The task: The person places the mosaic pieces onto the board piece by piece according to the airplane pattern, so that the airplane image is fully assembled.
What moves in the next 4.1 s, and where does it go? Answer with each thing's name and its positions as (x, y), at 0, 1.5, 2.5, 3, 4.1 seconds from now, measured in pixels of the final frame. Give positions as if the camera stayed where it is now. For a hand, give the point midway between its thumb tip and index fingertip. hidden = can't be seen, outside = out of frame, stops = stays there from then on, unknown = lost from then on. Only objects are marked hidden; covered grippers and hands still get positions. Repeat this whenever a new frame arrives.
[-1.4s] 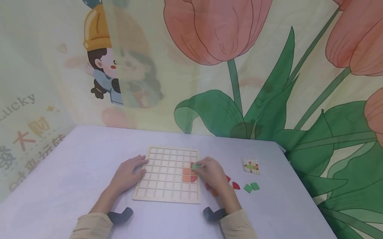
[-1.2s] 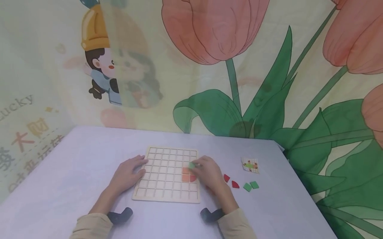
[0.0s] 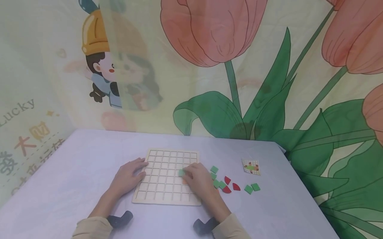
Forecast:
right hand: (182, 173) (181, 174) (179, 174) (198, 160) (214, 167)

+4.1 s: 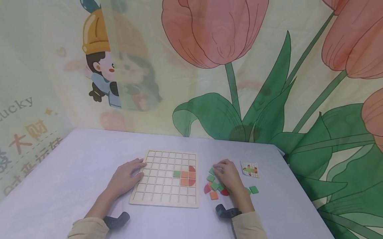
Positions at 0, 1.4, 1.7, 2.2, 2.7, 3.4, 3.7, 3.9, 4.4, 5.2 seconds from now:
green square mosaic tile: (212, 171) (214, 171) (214, 170) (214, 168) (208, 164) (192, 166) (186, 168) (182, 171) (177, 178) (175, 181)
right hand: (213, 169) (212, 172) (212, 172) (212, 169) (207, 163) (192, 167) (186, 169) (183, 170) (177, 179) (175, 180)

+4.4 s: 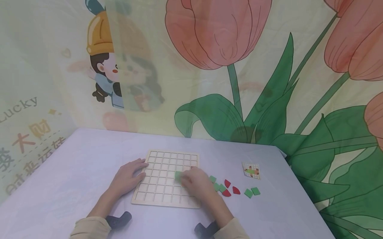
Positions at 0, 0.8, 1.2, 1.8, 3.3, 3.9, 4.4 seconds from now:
right hand: (179, 179) (177, 180) (177, 181) (178, 180) (179, 180) (210, 180) (207, 177)

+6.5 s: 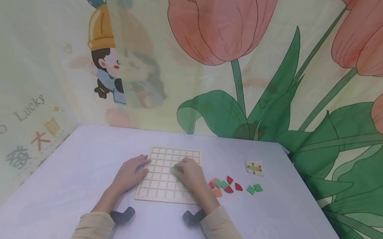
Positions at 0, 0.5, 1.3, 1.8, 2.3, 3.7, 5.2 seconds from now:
green square mosaic tile: (218, 183) (218, 183) (218, 183) (218, 183) (218, 183) (211, 162) (167, 167)
right hand: (173, 170) (173, 170) (172, 170) (180, 164) (205, 169) (209, 161) (167, 165)

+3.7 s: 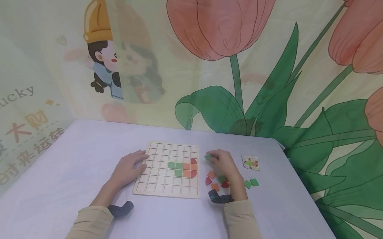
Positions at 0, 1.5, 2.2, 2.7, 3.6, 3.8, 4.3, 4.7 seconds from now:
green square mosaic tile: (208, 157) (165, 163) stops
right hand: (207, 157) (165, 161) (162, 162) (163, 164) (163, 163) (165, 161) (195, 149) (239, 153)

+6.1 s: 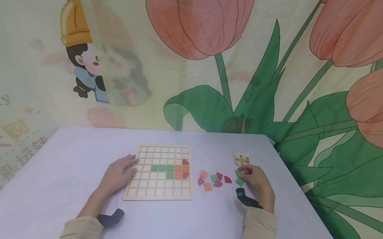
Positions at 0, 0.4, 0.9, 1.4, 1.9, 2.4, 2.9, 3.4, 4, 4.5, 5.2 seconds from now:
green square mosaic tile: (239, 173) (233, 171) (227, 167) (220, 165) (211, 162) (199, 160) (179, 162) (166, 169) (161, 173) stops
right hand: (239, 174) (232, 171) (227, 166) (221, 164) (212, 161) (199, 158) (179, 160) (167, 167) (162, 172) stops

